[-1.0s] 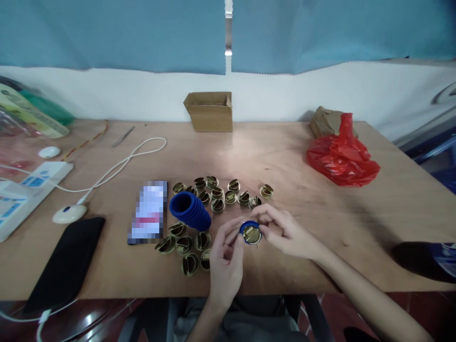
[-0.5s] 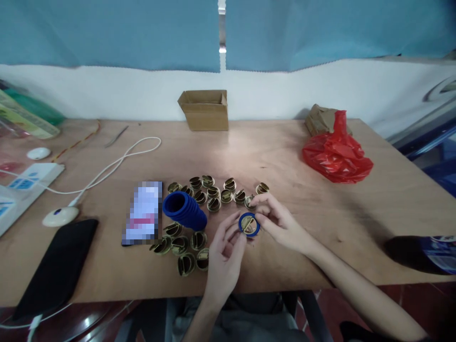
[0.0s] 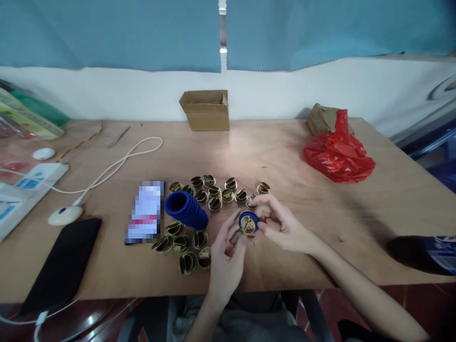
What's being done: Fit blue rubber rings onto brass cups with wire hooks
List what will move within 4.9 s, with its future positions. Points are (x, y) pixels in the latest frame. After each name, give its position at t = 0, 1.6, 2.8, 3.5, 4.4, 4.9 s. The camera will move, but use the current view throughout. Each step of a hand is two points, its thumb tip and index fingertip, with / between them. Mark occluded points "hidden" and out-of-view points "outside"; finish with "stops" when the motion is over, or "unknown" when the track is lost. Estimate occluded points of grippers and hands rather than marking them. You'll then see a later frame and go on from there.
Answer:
brass cup with blue rubber ring: (248, 224) (318, 209) stops
blue rubber ring: hidden (178, 200) (244, 220) (247, 219) (251, 221) (247, 223)
brass cup: (252, 199) (252, 199) (254, 218) (246, 220) (251, 223) (248, 226)
left hand: (247, 230)/(241, 211) (187, 202)/(164, 182) (243, 229)/(232, 222) (249, 226)/(234, 216) (242, 224)/(239, 212) (238, 225)/(235, 216)
right hand: (257, 224)/(250, 207) (327, 205)/(332, 207) (249, 225)/(245, 211) (252, 230)/(245, 212) (255, 217)/(244, 210) (255, 219)/(242, 213)

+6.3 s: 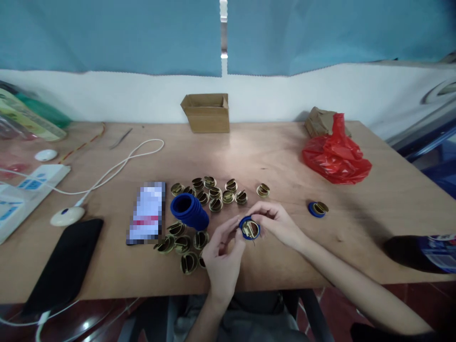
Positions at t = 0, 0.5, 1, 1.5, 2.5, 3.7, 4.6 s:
blue rubber ring: (249, 227) (247, 215) (248, 211) (230, 220) (229, 222) (247, 224) (251, 228)
brass cup: (250, 229) (247, 216) (245, 216) (230, 217) (229, 218) (248, 223) (250, 228)
left hand: (240, 227)/(237, 217) (247, 224)/(239, 209) (240, 221)/(239, 209) (230, 224)/(221, 211) (229, 226)/(223, 214) (253, 234)/(244, 213) (255, 237)/(247, 217)
right hand: (248, 217)/(247, 219) (253, 219)/(244, 208) (255, 218)/(246, 206) (250, 224)/(250, 218) (242, 232)/(248, 234) (255, 212)/(259, 221) (251, 222)/(259, 230)

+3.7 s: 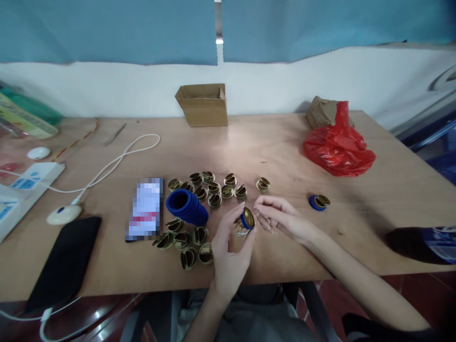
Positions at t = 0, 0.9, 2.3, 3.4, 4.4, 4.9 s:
blue rubber ring: (247, 219) (251, 223) (246, 225) (251, 226) (247, 221) (261, 211)
brass cup: (248, 218) (249, 223) (247, 222) (252, 225) (245, 223) (263, 210)
thin wire hook: (255, 209) (253, 214) (249, 219) (251, 220) hidden hidden
left hand: (253, 229)/(244, 208) (255, 232)/(246, 212) (238, 221)/(244, 209) (245, 218)/(250, 211) (253, 227)/(240, 209) (256, 231)/(248, 205)
right hand: (255, 207)/(259, 216) (251, 217)/(259, 225) (248, 219)/(253, 223) (250, 221)/(257, 225) (258, 213)/(259, 208) (260, 210)/(262, 215)

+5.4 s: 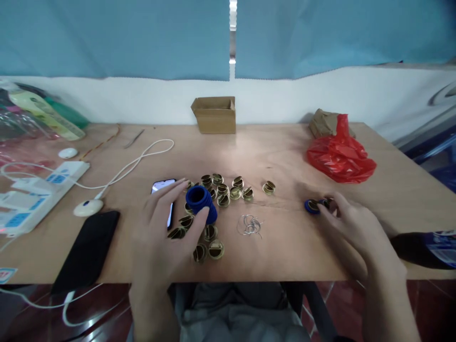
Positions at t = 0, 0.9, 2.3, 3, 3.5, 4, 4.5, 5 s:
blue rubber ring: (284, 208) (311, 205) stops
brass cup: (286, 207) (313, 204) stops
blue rubber ring: (196, 195) (255, 213) (257, 210) (255, 213) (256, 216) (253, 213) stops
brass cup: (269, 187) (271, 191) (259, 209) (257, 215) (258, 218) (255, 214) stops
left hand: (203, 210)/(190, 185) (258, 223)/(239, 201) (256, 223)/(247, 201) (247, 214)/(249, 206) (249, 215)/(251, 208) (247, 211)/(248, 210) (251, 216)/(248, 204) (247, 212)/(250, 202)

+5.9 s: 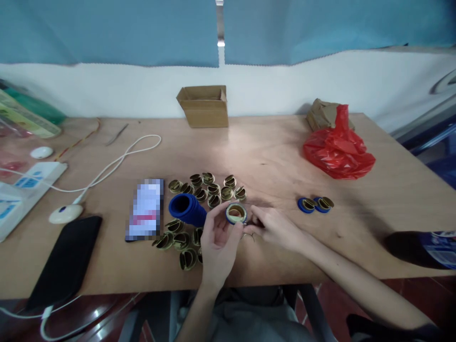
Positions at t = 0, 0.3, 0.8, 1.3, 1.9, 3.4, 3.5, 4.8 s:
blue rubber ring: (237, 215) (237, 215) (239, 215) (251, 223) (253, 227) (250, 223) (250, 223) (286, 185)
brass cup: (237, 212) (236, 212) (238, 214) (251, 223) (251, 228) (252, 222) (252, 223) hidden
thin wire hook: hidden hidden (256, 210) (257, 214) (256, 220) (253, 216) (253, 216) hidden
left hand: (240, 221)/(230, 204) (240, 220)/(230, 204) (244, 223)/(231, 205) (255, 232)/(249, 214) (256, 236)/(253, 220) (254, 232)/(245, 210) (254, 233)/(246, 212) (211, 235)/(209, 228)
right hand: (243, 230)/(255, 226) (244, 230)/(254, 225) (257, 210)/(266, 212) (259, 216)/(263, 226) (256, 226)/(265, 227) (251, 216)/(255, 213) (252, 218)/(256, 216) (291, 178)/(291, 177)

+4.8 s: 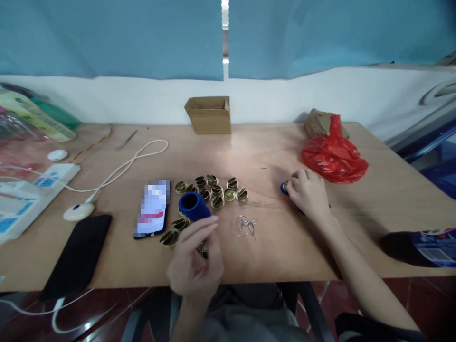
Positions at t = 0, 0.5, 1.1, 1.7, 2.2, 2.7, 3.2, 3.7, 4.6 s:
blue rubber ring: (189, 201) (192, 201) (242, 211) (243, 211) (248, 208) (247, 212) (249, 208) (247, 206) (236, 211)
brass cup: (242, 196) (242, 196) (252, 204) (243, 212) (249, 209) (248, 215) (251, 210) (248, 208) (236, 209)
left hand: (216, 230)/(215, 221) (206, 210)/(189, 194) (247, 218)/(236, 206) (247, 220)/(240, 204) (240, 218)/(238, 199) (239, 216)/(242, 209) (244, 217)/(244, 206) (241, 216)/(239, 203) (236, 211)/(231, 201)
right hand: (289, 181)/(290, 180) (262, 194)/(258, 186) (248, 212)/(245, 200) (251, 221)/(243, 202) (255, 209)/(245, 199) (255, 209)/(243, 204) (256, 204)/(251, 199) (256, 209)/(249, 198) (243, 224)/(246, 227)

